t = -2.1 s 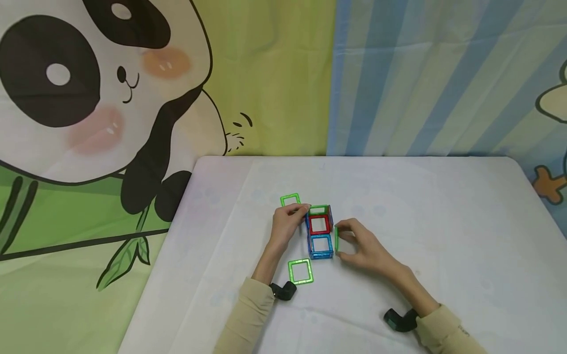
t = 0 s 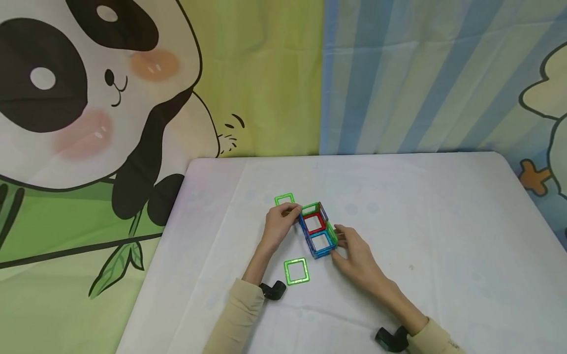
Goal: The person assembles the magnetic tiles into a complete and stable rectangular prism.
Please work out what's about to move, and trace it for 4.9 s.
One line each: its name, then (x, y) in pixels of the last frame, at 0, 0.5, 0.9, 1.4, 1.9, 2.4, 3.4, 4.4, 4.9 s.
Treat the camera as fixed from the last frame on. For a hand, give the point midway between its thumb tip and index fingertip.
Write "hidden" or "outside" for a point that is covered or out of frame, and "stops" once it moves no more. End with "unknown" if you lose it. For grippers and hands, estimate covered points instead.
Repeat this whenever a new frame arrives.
green square magnetic tile: (331, 233) (334, 226) (333, 219) (333, 214) stops
green square magnetic tile: (284, 202) (284, 202) (284, 202) (284, 202) (284, 202) (285, 203) (287, 207) (297, 214) (311, 218)
left hand: (300, 207) (297, 215) (297, 223) (301, 229) (297, 227) (287, 209) (283, 209) (298, 217) (312, 221)
right hand: (333, 240) (341, 232) (346, 225) (346, 218) (348, 219) (345, 225) stops

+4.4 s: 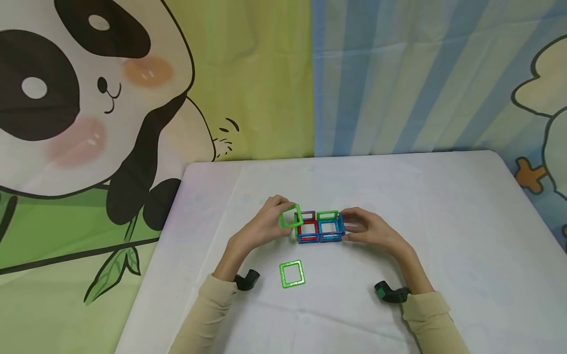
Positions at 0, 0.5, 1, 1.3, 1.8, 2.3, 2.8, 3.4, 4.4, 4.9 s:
green square magnetic tile: (291, 216) (305, 220) stops
green square magnetic tile: (292, 273) (292, 273) (292, 273) (292, 273) (292, 273) (292, 273) (292, 273) (292, 273) (292, 273) (307, 268)
left hand: (292, 219) (306, 223) (307, 223) (307, 223) (306, 224) (300, 226) stops
right hand: (340, 226) (340, 226) (340, 227) (340, 227) (341, 227) (350, 242) (328, 263) (298, 272) (291, 276) (305, 271)

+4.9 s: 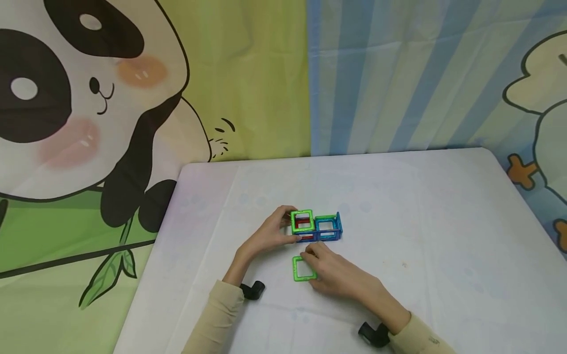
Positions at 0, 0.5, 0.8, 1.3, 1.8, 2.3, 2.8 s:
green square magnetic tile: (305, 267) (320, 249) (329, 230) (329, 222) (328, 221) (328, 221) (330, 213)
right hand: (303, 270) (320, 252) (329, 235) (329, 225) (327, 223) (331, 224) (333, 217)

